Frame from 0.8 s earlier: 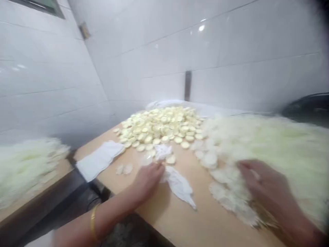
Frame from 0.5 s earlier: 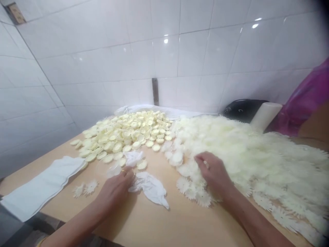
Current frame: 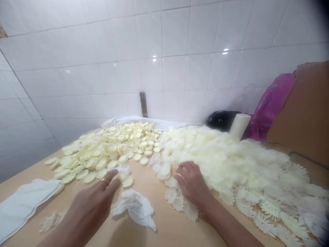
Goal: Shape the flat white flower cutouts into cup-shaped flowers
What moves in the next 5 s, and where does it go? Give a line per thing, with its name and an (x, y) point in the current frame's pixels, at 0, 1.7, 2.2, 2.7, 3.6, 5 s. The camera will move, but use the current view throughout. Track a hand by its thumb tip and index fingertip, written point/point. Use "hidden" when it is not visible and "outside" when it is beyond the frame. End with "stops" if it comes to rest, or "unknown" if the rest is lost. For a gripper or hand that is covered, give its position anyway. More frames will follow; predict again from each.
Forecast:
right hand: (177, 176)/(177, 178) (189, 167)/(187, 172) (189, 167)/(187, 172) (187, 168)/(186, 173) (184, 166)/(182, 169) (177, 168)/(183, 173)

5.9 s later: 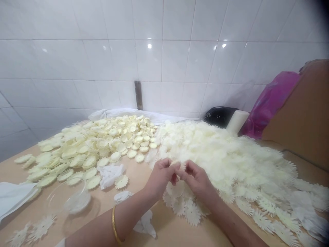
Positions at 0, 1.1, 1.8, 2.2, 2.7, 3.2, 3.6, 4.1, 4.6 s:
small cream flower cutout stack: (177, 166) (178, 168) (182, 169) (175, 166) (175, 169) (172, 171) (173, 170) (172, 177) (186, 163)
left hand: (181, 164)/(175, 172) (181, 163)/(177, 172) (182, 168)/(177, 170) (180, 171)/(168, 169) (176, 165)/(174, 166) (174, 168)/(169, 169) (174, 168)/(175, 169) (175, 165)/(176, 164) (181, 143)/(182, 145)
right hand: (180, 168)/(187, 176) (179, 170)/(183, 171) (187, 163)/(189, 175) (185, 170)/(183, 171) (187, 175)/(183, 181) (180, 183)/(173, 189) (178, 179)/(176, 164) (182, 184)/(171, 185) (196, 168)/(187, 172)

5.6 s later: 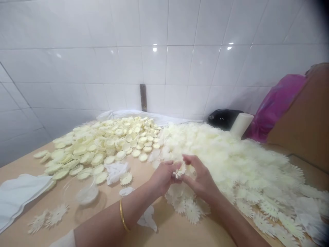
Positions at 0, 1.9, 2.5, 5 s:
small cream flower cutout stack: hidden hidden (192, 162) (172, 159)
right hand: (181, 173)/(181, 158) (190, 165)/(188, 170) (196, 156)/(194, 163) unknown

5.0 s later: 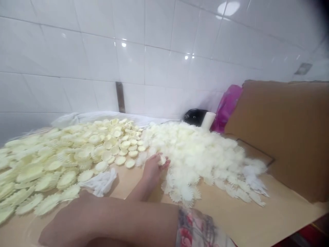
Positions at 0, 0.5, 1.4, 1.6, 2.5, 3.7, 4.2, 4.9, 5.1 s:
small cream flower cutout stack: (162, 160) (163, 161) (166, 162) (167, 160) (169, 157) (174, 158) (175, 157) (173, 159) (171, 158)
left hand: (161, 158)/(162, 155) (163, 155)/(163, 155) (162, 154)/(164, 155) (168, 160)/(167, 155) (171, 153)/(169, 160) (173, 156)/(171, 160) (177, 156)/(173, 162) (172, 153)/(170, 164) (170, 151)/(168, 160)

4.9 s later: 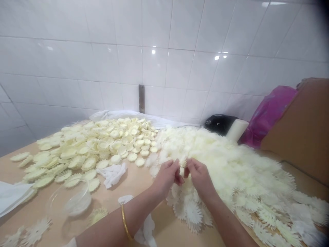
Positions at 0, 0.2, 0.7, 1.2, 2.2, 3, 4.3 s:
left hand: (181, 160)/(177, 172) (179, 157)/(176, 167) (179, 159)/(175, 165) (187, 167)/(181, 173) (176, 164)/(174, 163) (182, 164)/(178, 168) (181, 162)/(186, 164)
right hand: (187, 158)/(188, 171) (184, 163)/(180, 162) (187, 160)/(185, 163) (185, 160)/(188, 167) (182, 164)/(186, 170) (183, 164)/(185, 171) (185, 164)/(183, 162)

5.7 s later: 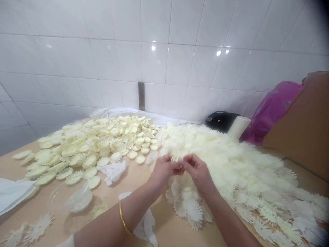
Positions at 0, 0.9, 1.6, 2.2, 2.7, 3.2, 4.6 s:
left hand: (184, 164)/(175, 164) (178, 161)/(178, 163) (184, 161)/(183, 165) (172, 161)/(173, 160) (180, 158)/(181, 163) (180, 157)/(179, 161) (183, 163)/(183, 168)
right hand: (181, 160)/(184, 164) (184, 163)/(181, 164) (187, 164)/(185, 168) (189, 158)/(189, 163) (184, 159)/(187, 168) (186, 157)/(191, 168) (184, 164)/(184, 169)

